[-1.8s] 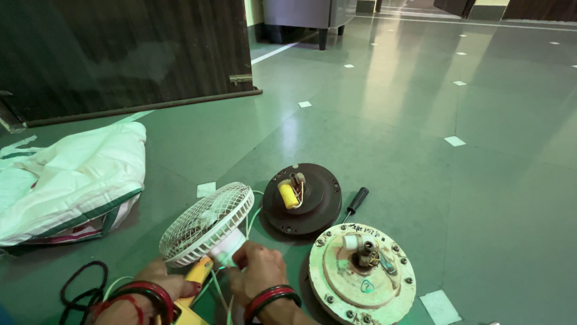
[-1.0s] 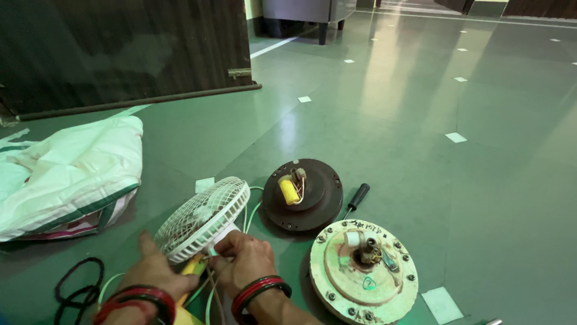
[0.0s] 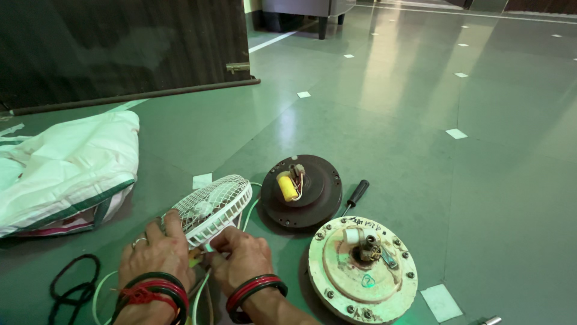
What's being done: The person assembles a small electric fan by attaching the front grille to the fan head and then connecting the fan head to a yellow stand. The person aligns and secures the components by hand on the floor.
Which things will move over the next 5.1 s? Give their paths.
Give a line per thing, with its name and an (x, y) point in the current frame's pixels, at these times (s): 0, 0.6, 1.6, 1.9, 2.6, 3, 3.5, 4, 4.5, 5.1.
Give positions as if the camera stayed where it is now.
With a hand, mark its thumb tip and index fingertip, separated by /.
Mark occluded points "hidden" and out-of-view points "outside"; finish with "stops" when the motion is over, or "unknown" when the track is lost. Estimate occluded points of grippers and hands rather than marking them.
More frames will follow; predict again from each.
white fan head with grille: (212, 211) (211, 214) (208, 212) (208, 213) (204, 212) stops
left hand: (188, 269)/(167, 217) (183, 283)/(166, 221) (182, 275)/(163, 221) (181, 268)/(163, 221) (199, 265)/(162, 227) (194, 266)/(161, 226) (199, 268)/(163, 226) (201, 275)/(164, 227) (205, 263)/(164, 227) (203, 276)/(163, 227)
right hand: (213, 255)/(216, 247) (207, 257)/(214, 247) (200, 266)/(204, 256) (210, 259)/(212, 252) (215, 262)/(221, 248) (206, 255)/(217, 258) (203, 256)/(216, 252) (222, 257)/(213, 250) (224, 248)/(232, 262) (221, 262)/(222, 250)

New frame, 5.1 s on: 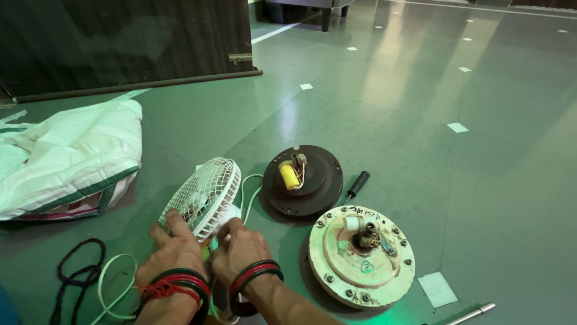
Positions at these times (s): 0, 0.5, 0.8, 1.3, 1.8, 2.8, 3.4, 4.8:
left hand: (204, 260)/(165, 211) (206, 244)/(167, 210) (192, 246)/(167, 214) (181, 251)/(167, 218) (178, 251)/(164, 219) (173, 244)/(166, 217) (172, 229)/(168, 220) (177, 239)/(168, 222)
right hand: (222, 247)/(223, 235) (217, 246)/(227, 245) (213, 238)/(225, 249) (217, 243)/(226, 244) (214, 240)/(230, 243) (211, 238)/(229, 242) (213, 246)/(212, 247) (211, 234)/(223, 244)

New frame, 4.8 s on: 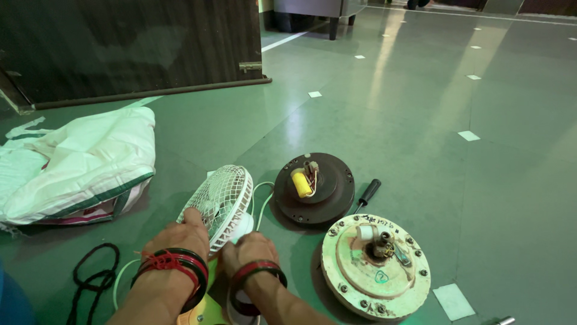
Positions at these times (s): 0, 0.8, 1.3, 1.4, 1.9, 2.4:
left hand: (193, 246)/(184, 229) (191, 219)/(185, 225) (197, 245)/(185, 227) (195, 245)/(185, 226) (198, 241)/(185, 226) (205, 253)/(183, 227)

